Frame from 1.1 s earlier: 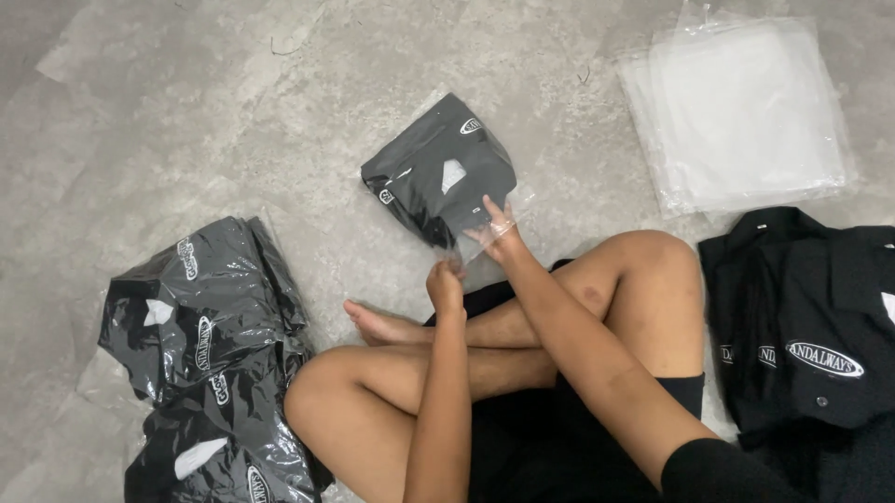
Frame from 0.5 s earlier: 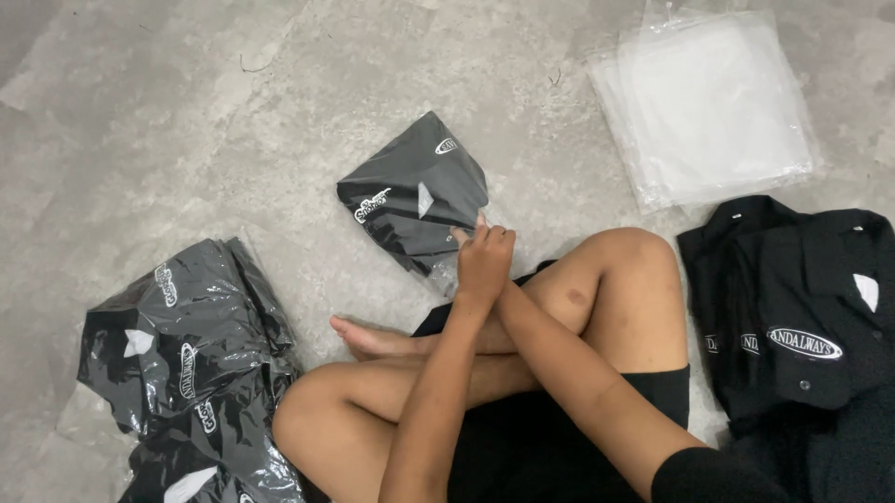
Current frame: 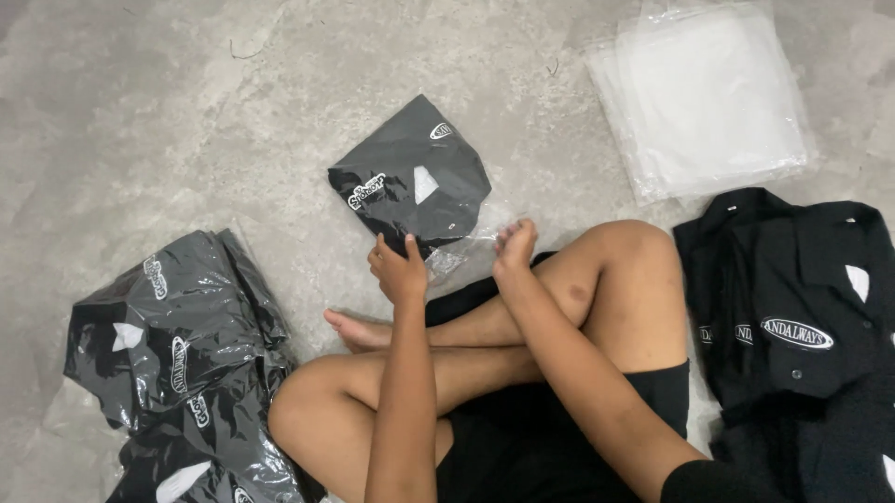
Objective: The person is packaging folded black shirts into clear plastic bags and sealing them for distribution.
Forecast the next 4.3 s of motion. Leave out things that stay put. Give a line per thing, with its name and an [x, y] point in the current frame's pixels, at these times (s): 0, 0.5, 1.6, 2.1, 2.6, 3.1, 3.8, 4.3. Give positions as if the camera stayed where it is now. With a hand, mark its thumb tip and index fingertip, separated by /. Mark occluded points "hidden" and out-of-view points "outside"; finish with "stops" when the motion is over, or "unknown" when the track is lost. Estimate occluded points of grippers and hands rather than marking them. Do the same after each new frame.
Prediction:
folded black shirt in a clear plastic bag: [411, 177] [409, 179] [414, 186] [478, 106] [438, 183] [422, 177] [404, 177] [403, 178]
left hand: [414, 238]/[388, 235] [416, 243]/[378, 243] [415, 256]/[406, 256] [421, 243]/[414, 244] [417, 245]/[403, 228] [444, 252]/[439, 227] [439, 262]/[441, 252] [456, 279]/[443, 268]
right hand: [517, 220]/[516, 223] [481, 193]/[491, 163] [469, 202]/[478, 195] [501, 155]/[502, 136] [437, 242]/[430, 208] [484, 207]/[490, 167] [475, 272]/[466, 257] [458, 253]/[462, 252]

